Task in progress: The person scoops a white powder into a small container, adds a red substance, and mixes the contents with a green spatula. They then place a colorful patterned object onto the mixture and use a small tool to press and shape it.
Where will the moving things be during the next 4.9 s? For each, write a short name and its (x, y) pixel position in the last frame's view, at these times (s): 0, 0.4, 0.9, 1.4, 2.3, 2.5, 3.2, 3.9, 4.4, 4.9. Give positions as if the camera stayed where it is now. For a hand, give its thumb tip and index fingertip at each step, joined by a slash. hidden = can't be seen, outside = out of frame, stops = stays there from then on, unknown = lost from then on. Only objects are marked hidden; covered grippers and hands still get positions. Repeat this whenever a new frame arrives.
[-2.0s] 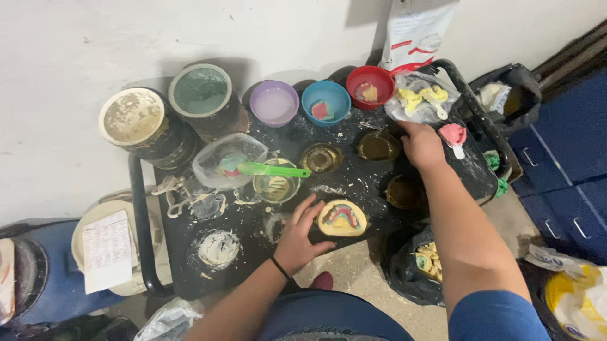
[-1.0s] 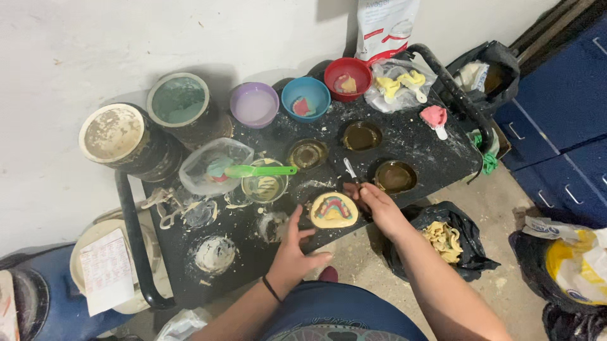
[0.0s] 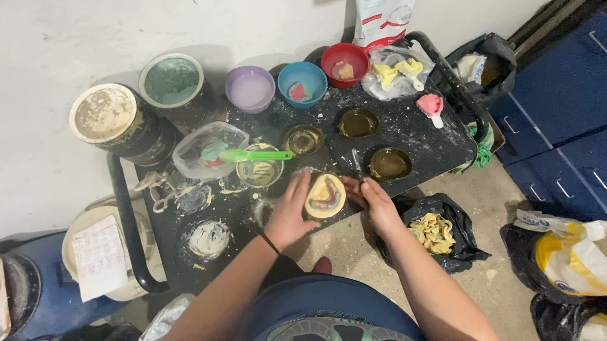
small metal spatula tool: (358, 169) (359, 167) (364, 169) (349, 182) stops
left hand: (318, 227)/(308, 171) (311, 216)/(300, 167) (309, 212)/(307, 174) (318, 220)/(323, 194) stops
right hand: (362, 183)/(355, 191) (362, 182)/(354, 188) (365, 183)/(359, 183) (337, 191)/(343, 181) stops

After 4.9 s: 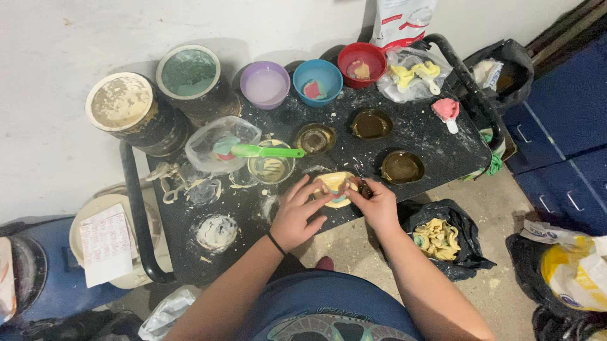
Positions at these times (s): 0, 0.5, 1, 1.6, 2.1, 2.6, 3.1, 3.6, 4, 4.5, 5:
small metal spatula tool: (359, 188) (374, 181) (365, 207) (368, 199) (372, 192) (373, 190) (374, 193) (374, 206) (364, 220) (302, 183) (360, 194)
left hand: (325, 217)/(332, 197) (324, 217)/(329, 194) (326, 219)/(333, 197) (326, 218)/(332, 197) (326, 220)/(333, 198) (326, 220)/(333, 198) (325, 220)/(330, 194) (328, 213)/(326, 171) (333, 218)/(330, 173) (283, 196)/(276, 136) (290, 195)/(286, 135)
right hand: (345, 194)/(354, 184) (374, 187)/(374, 179) (376, 213)/(374, 207) (382, 208)/(379, 201) (386, 200)/(382, 192) (386, 197)/(384, 189) (387, 202)/(380, 191) (383, 215)/(379, 205) (371, 232)/(367, 220) (309, 193)/(308, 182) (359, 205)/(364, 192)

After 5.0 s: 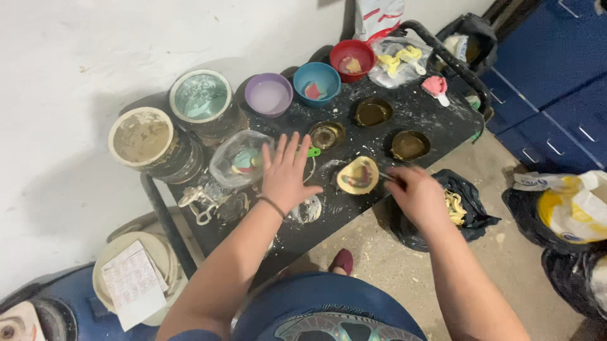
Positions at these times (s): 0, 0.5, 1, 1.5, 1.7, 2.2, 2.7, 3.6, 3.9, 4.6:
small metal spatula tool: (385, 175) (371, 197) (371, 195) (375, 195) (376, 195) (389, 190) (391, 154) (376, 167) stops
left hand: (321, 190)/(307, 136) (354, 244)/(355, 227) (355, 247)/(357, 239) (355, 246)/(355, 241) (354, 245)/(356, 240) (354, 244)/(356, 239) (356, 216)/(347, 206) (351, 208)/(350, 177) stops
right hand: (386, 185)/(388, 173) (378, 207)/(376, 198) (378, 205)/(377, 195) (383, 203)/(382, 194) (386, 204)/(386, 194) (400, 198)/(397, 189) (390, 158)/(382, 167) (365, 178)/(372, 172) stops

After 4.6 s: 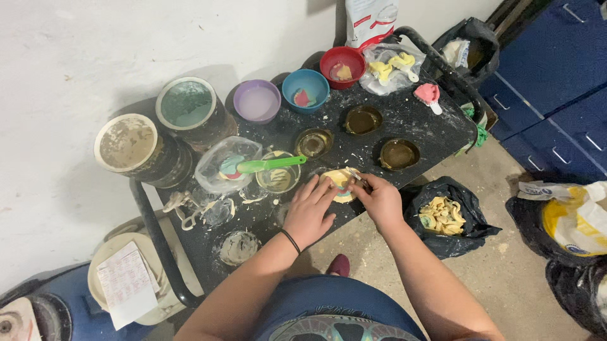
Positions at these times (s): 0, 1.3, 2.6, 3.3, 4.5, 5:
small metal spatula tool: (360, 180) (377, 191) (373, 198) (355, 208) (383, 189) (371, 164)
left hand: (333, 216)/(335, 189) (334, 253)/(342, 234) (334, 207)/(332, 163) (327, 221)/(322, 183) (346, 219)/(331, 159) (349, 258)/(332, 191)
right hand: (348, 188)/(356, 178) (383, 196)/(381, 188) (383, 206)/(379, 199) (358, 218)/(358, 207) (384, 195)/(377, 195) (372, 164)/(364, 169)

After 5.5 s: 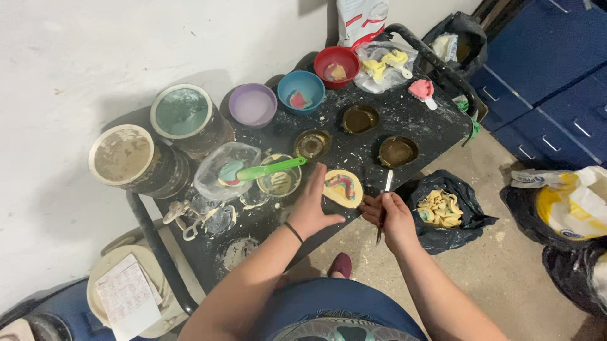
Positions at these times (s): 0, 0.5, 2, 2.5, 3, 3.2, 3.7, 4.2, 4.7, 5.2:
small metal spatula tool: (386, 192) (380, 170) (362, 194) (362, 193) (367, 197) (370, 197) (381, 190) (367, 203) (360, 210) (334, 215)
left hand: (343, 220)/(323, 165) (341, 237)/(320, 186) (336, 256)/(334, 225) (336, 260)/(335, 228) (337, 256)/(336, 225) (337, 255)/(336, 226) (337, 255)/(337, 225) (335, 254)/(334, 225) (330, 256)/(330, 228) (318, 249)/(318, 229)
right hand: (386, 194)/(378, 200) (380, 176)/(375, 177) (367, 200)/(368, 192) (367, 197)/(368, 192) (373, 202)/(374, 196) (377, 203)/(378, 197) (387, 197)/(388, 185) (373, 212)/(373, 203) (362, 220)/(364, 210) (336, 226)/(339, 218)

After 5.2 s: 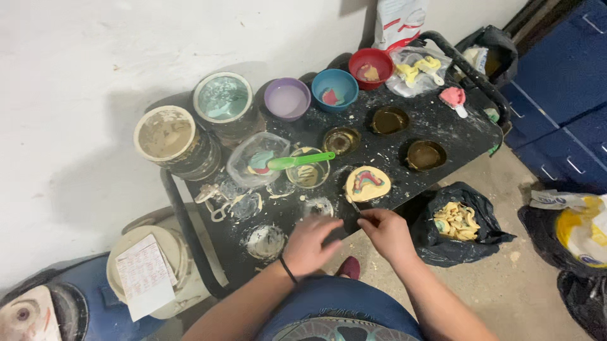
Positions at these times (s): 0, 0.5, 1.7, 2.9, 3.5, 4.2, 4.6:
small metal spatula tool: (358, 211) (329, 180) (371, 203) (389, 198) (409, 186) (405, 178) (395, 176)
left hand: (343, 242)/(344, 222) (325, 185)/(314, 133) (340, 233)/(341, 215) (349, 242)/(351, 230) (351, 239)/(351, 228) (363, 203)/(344, 176) (358, 207)/(341, 182)
right hand: (360, 222)/(362, 215) (344, 188)/(341, 188) (378, 213)/(374, 204) (399, 206)/(396, 198) (415, 196)/(414, 192) (407, 189)/(403, 189) (404, 183)/(399, 176)

